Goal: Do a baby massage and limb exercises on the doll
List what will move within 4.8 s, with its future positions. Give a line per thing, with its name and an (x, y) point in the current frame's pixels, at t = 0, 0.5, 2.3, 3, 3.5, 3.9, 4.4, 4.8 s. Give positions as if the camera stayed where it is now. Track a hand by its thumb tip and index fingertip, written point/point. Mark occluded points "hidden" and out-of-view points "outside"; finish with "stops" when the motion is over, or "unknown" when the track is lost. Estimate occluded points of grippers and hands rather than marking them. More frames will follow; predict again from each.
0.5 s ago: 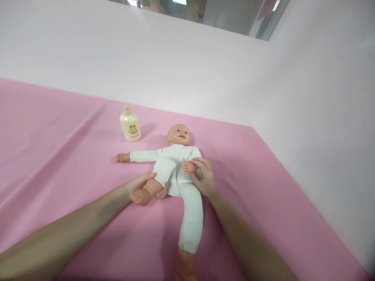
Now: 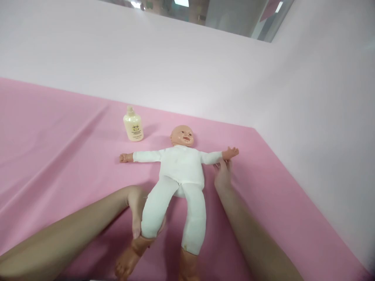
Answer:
left hand: (134, 233)/(156, 228) (136, 237)/(158, 230) (155, 223)/(173, 215) (149, 239)/(171, 230) (154, 225)/(173, 219) (154, 194)/(172, 197) (155, 177)/(172, 185) (157, 182)/(172, 189)
right hand: (220, 157)/(223, 151) (222, 156)/(225, 151) (211, 160)/(221, 148) (220, 158)/(226, 153) (220, 158)/(227, 154) (209, 161)/(223, 148) (196, 169)/(194, 159) (196, 169)/(195, 159)

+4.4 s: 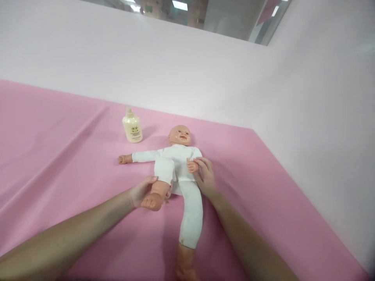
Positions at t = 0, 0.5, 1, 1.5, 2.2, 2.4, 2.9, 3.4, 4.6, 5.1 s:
left hand: (153, 176)/(169, 185) (155, 181)/(170, 189) (150, 216)/(172, 213) (145, 233)/(168, 230) (142, 232)/(167, 230) (144, 230)/(167, 230) (150, 176)/(161, 191) (154, 171)/(162, 186) (153, 211)/(168, 212) (150, 230)/(167, 220)
right hand: (194, 169)/(192, 159) (194, 169)/(193, 158) (206, 161)/(213, 149) (219, 159)/(221, 154) unknown

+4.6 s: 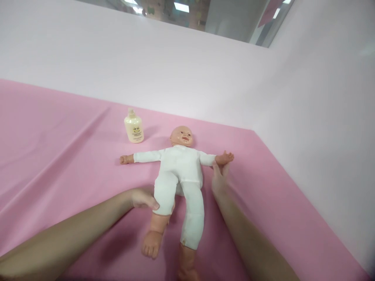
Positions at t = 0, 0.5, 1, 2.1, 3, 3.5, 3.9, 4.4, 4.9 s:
left hand: (155, 210)/(170, 212) (152, 230)/(168, 220) (153, 217)/(170, 215) (156, 175)/(165, 190) (154, 192)/(168, 201) unknown
right hand: (214, 161)/(224, 152) (220, 160)/(224, 157) (220, 160)/(225, 155) (196, 170)/(195, 162) (208, 163)/(216, 153) (224, 159)/(227, 156) (223, 160)/(227, 156) (216, 160)/(226, 151) (198, 170)/(200, 161)

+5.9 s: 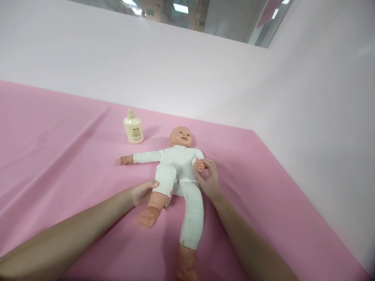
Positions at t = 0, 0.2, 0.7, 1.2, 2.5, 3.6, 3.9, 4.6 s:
left hand: (157, 184)/(167, 197) (151, 198)/(165, 209) (146, 220)/(164, 228) (129, 234)/(158, 232) (146, 217)/(166, 218) (146, 217)/(167, 219) (144, 227)/(166, 225) (147, 234)/(166, 231)
right hand: (197, 170)/(198, 161) (203, 165)/(208, 156) (221, 159)/(225, 155) (221, 158)/(224, 154) (192, 174)/(190, 164) (201, 167)/(202, 160) (209, 162)/(209, 153) (222, 159)/(221, 154)

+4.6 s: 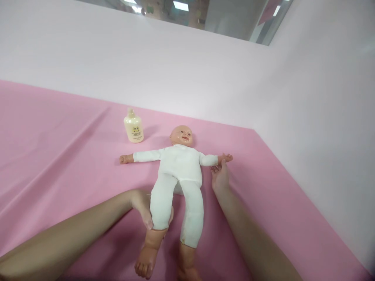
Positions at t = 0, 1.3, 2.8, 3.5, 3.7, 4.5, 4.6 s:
right hand: (223, 158)/(222, 153) (216, 159)/(217, 150) (210, 160)/(211, 152) (215, 159)/(215, 152) (216, 159)/(215, 153) (198, 166)/(200, 160) (197, 167)/(198, 160)

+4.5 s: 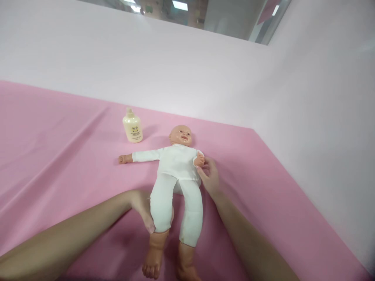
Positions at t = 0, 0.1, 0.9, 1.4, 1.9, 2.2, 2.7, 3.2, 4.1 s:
left hand: (147, 239)/(167, 231) (145, 239)/(168, 231) (142, 175)/(157, 188) (143, 164)/(152, 177) unknown
right hand: (197, 166)/(199, 159) (196, 167)/(198, 159) (198, 165)/(199, 157) (222, 157)/(217, 155) (212, 159)/(213, 151) (190, 172)/(189, 162) (207, 160)/(205, 155) (199, 173)/(193, 161) (222, 156)/(226, 153)

